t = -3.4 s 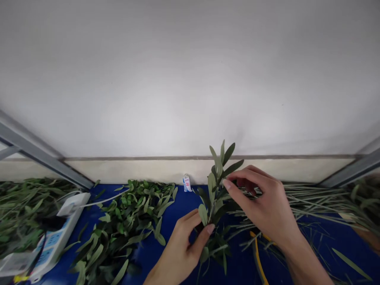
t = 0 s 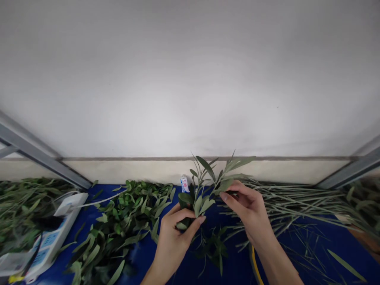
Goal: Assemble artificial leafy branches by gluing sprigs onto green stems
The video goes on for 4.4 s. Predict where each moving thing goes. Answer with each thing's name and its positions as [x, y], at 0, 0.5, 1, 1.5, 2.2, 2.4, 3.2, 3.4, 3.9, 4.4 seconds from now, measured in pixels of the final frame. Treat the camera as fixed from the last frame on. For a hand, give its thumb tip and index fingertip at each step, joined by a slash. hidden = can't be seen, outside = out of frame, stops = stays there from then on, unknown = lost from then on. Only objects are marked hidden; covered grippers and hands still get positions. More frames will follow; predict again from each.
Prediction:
leafy olive sprig: [216, 188] [216, 189] [214, 191] [214, 195] [214, 197] [215, 197] [214, 199] stops
leafy olive sprig: [199, 185] [202, 187] [199, 187] [197, 189] [198, 189] [198, 189] [199, 189] [200, 189] [203, 191] [205, 191]
left hand: [203, 214]/[200, 227] [206, 219]/[201, 232] [201, 214]/[198, 225] [196, 215]/[197, 220] [194, 216]/[196, 221] [195, 215]/[196, 222] [200, 219]/[199, 222] [201, 222]/[201, 222] [204, 222]/[203, 228] [205, 223]/[203, 228]
right hand: [222, 194]/[223, 194] [218, 192]/[219, 190] [219, 190]/[221, 191] [222, 197]/[220, 195] [222, 197]/[221, 197] [223, 197]/[221, 198] [222, 200]/[220, 202] [225, 201]/[219, 204] [223, 199]/[226, 191] [226, 198]/[229, 189]

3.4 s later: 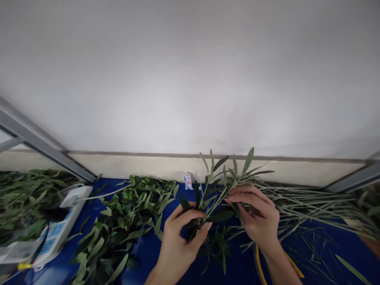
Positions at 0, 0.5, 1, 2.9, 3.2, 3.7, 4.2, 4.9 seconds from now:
leafy olive sprig: [222, 198] [220, 199] [222, 199] [192, 190] [193, 192] [193, 191] [193, 192] [186, 196]
leafy olive sprig: [205, 187] [209, 189] [211, 189] [184, 180] [184, 181] [180, 186] [180, 187] [183, 190]
left hand: [207, 220]/[207, 221] [209, 221]/[209, 227] [211, 222]/[208, 227] [193, 196]/[194, 205] [194, 200]/[195, 209] [192, 202]/[196, 210] [193, 202]/[196, 211] [196, 207]/[199, 209]
right hand: [232, 201]/[228, 203] [230, 199]/[234, 191] [234, 197]/[236, 188] [211, 231]/[211, 242] [219, 241]/[214, 245] [223, 241]/[219, 245] [224, 242]/[218, 243] [227, 230]/[224, 233]

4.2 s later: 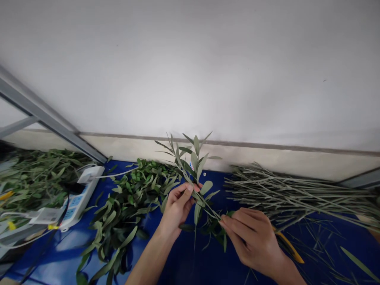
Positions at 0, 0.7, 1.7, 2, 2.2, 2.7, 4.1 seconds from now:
leafy olive sprig: [197, 176] [190, 179] [168, 190] [168, 185] [159, 182] [166, 181] [159, 193]
leafy olive sprig: [184, 170] [187, 174] [229, 154] [236, 157] [244, 156] [213, 163] [194, 181]
left hand: [197, 185]/[199, 193] [200, 190]/[202, 192] [183, 187]/[180, 185] [178, 184]/[175, 181] [170, 182]/[163, 182] [177, 182]/[172, 181] [176, 179]/[179, 186]
right hand: [225, 223]/[219, 224] [229, 213]/[226, 216] [255, 201]/[259, 196] [259, 197]/[262, 192] [263, 197]/[267, 193] [233, 188]/[238, 177] [302, 203]/[287, 174]

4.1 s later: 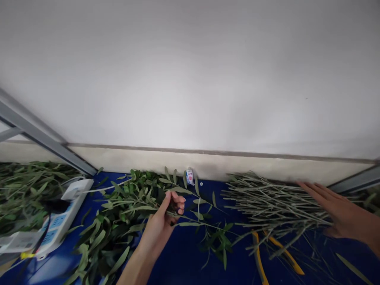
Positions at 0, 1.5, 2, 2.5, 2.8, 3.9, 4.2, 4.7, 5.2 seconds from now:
leafy olive sprig: [156, 209] [155, 207] [155, 208] [157, 208] [156, 208] [168, 209] [173, 205] [167, 208] [157, 233]
bundle of green stems: [288, 203] [284, 202] [294, 202] [305, 201] stops
yellow-handled cutting pliers: [266, 246] [266, 246] [266, 246] [266, 246] [266, 246] [265, 248] [276, 257] [291, 261] [291, 261]
left hand: [174, 192]/[176, 199] [175, 193]/[176, 200] [177, 194]/[177, 202] [178, 194]/[177, 202] [176, 194]/[176, 202] [187, 196]/[187, 206] [192, 191]/[193, 199] [191, 193]/[198, 190] [220, 203]/[219, 207]
right hand: [298, 211]/[282, 182] [319, 211]/[295, 190] unknown

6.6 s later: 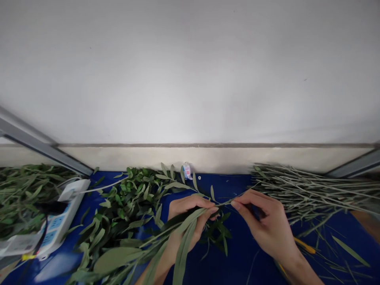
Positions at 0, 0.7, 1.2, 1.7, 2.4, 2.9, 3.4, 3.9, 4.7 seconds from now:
leafy olive sprig: [163, 236] [154, 194] [169, 200] [160, 204] [170, 198] [185, 181] [189, 182] [184, 188] [180, 190]
yellow-handled cutting pliers: [291, 249] [291, 249] [286, 246] [284, 245] [282, 236] [263, 220] [263, 224] [266, 224] [277, 218]
left hand: [218, 206]/[219, 213] [212, 193]/[207, 197] [206, 210]/[200, 216] [201, 217]/[197, 221] [216, 212]/[212, 217] [228, 201]/[222, 206] [230, 203]/[224, 207] [230, 205]/[224, 207] [230, 205]/[227, 210]
right hand: [235, 202]/[233, 210] [252, 209]/[250, 215] unknown

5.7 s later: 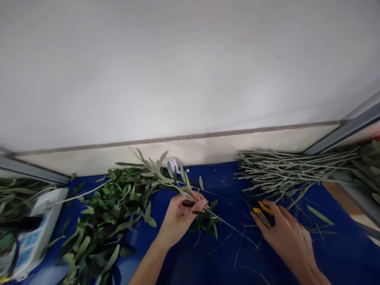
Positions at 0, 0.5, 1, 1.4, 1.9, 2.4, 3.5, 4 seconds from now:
leafy olive sprig: [175, 185] [157, 202] [162, 215] [170, 213] [177, 195] [181, 197] [169, 199] [171, 215]
yellow-handled cutting pliers: [264, 213] [267, 222] [267, 222] [267, 222] [267, 222] [267, 222] [307, 210] [232, 225]
left hand: [206, 201]/[205, 207] [206, 210]/[204, 213] [205, 219]/[206, 211] [193, 213]/[195, 208] [194, 198]/[192, 203] [201, 201]/[199, 205] [190, 197]/[188, 201] [181, 201]/[182, 195]
right hand: [257, 213]/[263, 204] [248, 215]/[244, 204] [230, 217]/[223, 217] [240, 209]/[232, 206] [264, 218]/[268, 208] [265, 223]/[268, 205] [315, 206]/[282, 199] [237, 224]/[235, 199]

